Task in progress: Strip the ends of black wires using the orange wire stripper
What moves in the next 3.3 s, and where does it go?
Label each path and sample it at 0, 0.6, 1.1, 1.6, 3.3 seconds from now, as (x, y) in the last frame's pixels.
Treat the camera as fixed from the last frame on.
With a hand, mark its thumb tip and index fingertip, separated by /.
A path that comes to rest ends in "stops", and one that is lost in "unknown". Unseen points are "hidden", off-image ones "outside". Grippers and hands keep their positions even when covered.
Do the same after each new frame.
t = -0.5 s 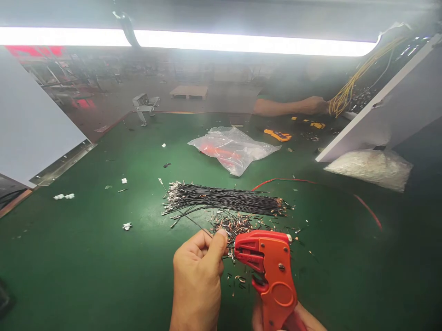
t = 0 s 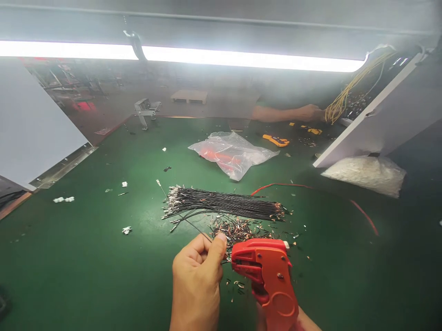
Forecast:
orange wire stripper: hidden (333, 232) (318, 234) hidden (320, 226)
single black wire with metal terminal: (193, 226) (157, 211) (180, 250) (192, 295) hidden
left hand: (227, 230)/(211, 263) (232, 231)/(230, 248) (248, 252)/(252, 250) (260, 275)/(268, 263) unknown

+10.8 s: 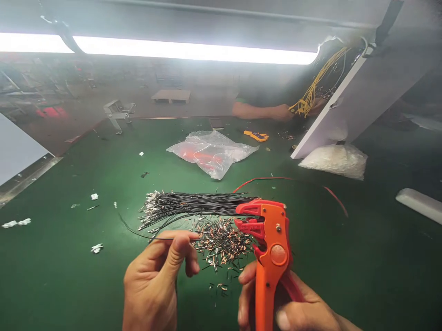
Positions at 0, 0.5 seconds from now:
orange wire stripper: (274, 239) (256, 254)
single black wire with metal terminal: (148, 238) (140, 252)
right hand: (282, 330)/(247, 280) outside/(231, 290)

